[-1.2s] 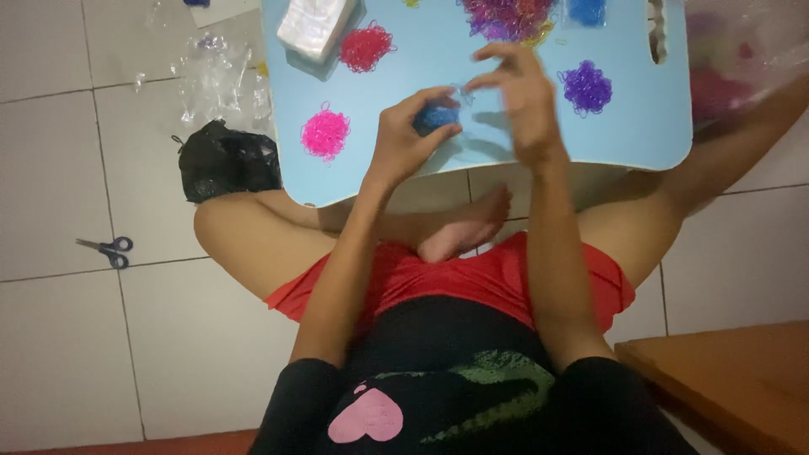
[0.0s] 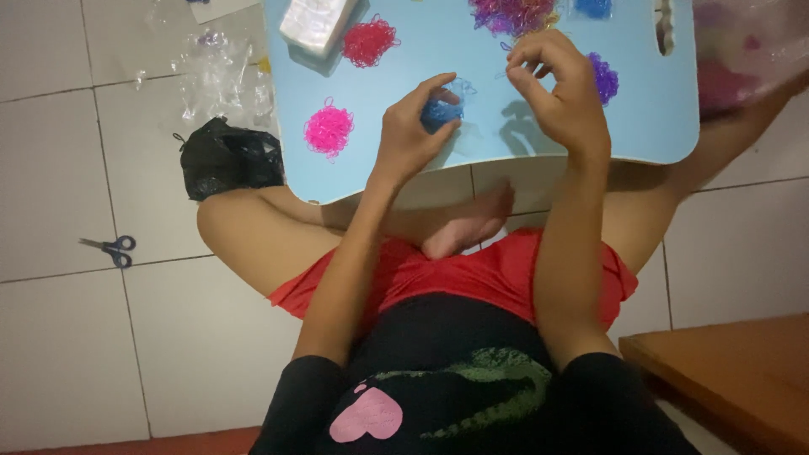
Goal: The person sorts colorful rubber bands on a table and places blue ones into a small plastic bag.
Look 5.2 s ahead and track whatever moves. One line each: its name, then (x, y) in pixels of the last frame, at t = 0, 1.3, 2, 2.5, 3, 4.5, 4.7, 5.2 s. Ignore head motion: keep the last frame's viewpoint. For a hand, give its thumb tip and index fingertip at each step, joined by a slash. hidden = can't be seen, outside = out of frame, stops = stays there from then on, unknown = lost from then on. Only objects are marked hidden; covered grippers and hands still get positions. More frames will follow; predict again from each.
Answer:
small clear plastic bag of blue rubber bands: (441, 114) (443, 121) (443, 123) (444, 123) (439, 115) (444, 113) (441, 115) (413, 93)
left hand: (456, 124)/(453, 78) (449, 136)/(464, 89) (452, 134)/(465, 91) (453, 133)/(465, 88) (454, 124)/(451, 78) (459, 127)/(451, 71) (457, 128)/(454, 75) (438, 94)/(411, 55)
right hand: (513, 70)/(510, 74) (479, 130)/(456, 115) (465, 126)/(452, 118) (469, 127)/(456, 114) (493, 120)/(473, 96) (494, 116)/(472, 103) (473, 122)/(456, 112) (509, 73)/(490, 55)

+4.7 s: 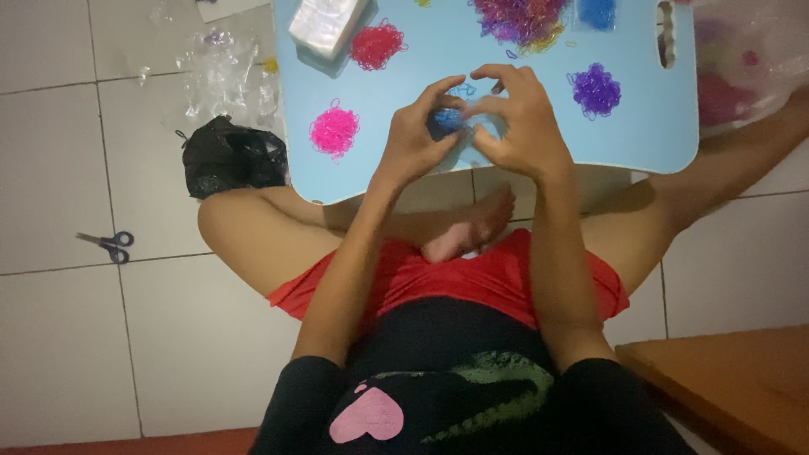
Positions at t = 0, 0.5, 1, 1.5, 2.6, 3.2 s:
small clear plastic bag of blue rubber bands: (447, 119) (421, 96) (428, 95) (441, 109) (449, 121) (426, 100)
left hand: (463, 132)/(462, 80) (446, 98)/(421, 58) (452, 104)/(425, 59) (456, 119)/(447, 71) (461, 134)/(464, 84) (452, 108)/(427, 62)
right hand: (479, 127)/(462, 116) (516, 79)/(498, 61) (478, 86)/(478, 85) (492, 77)/(490, 79) (474, 132)/(467, 113) (505, 83)/(492, 66)

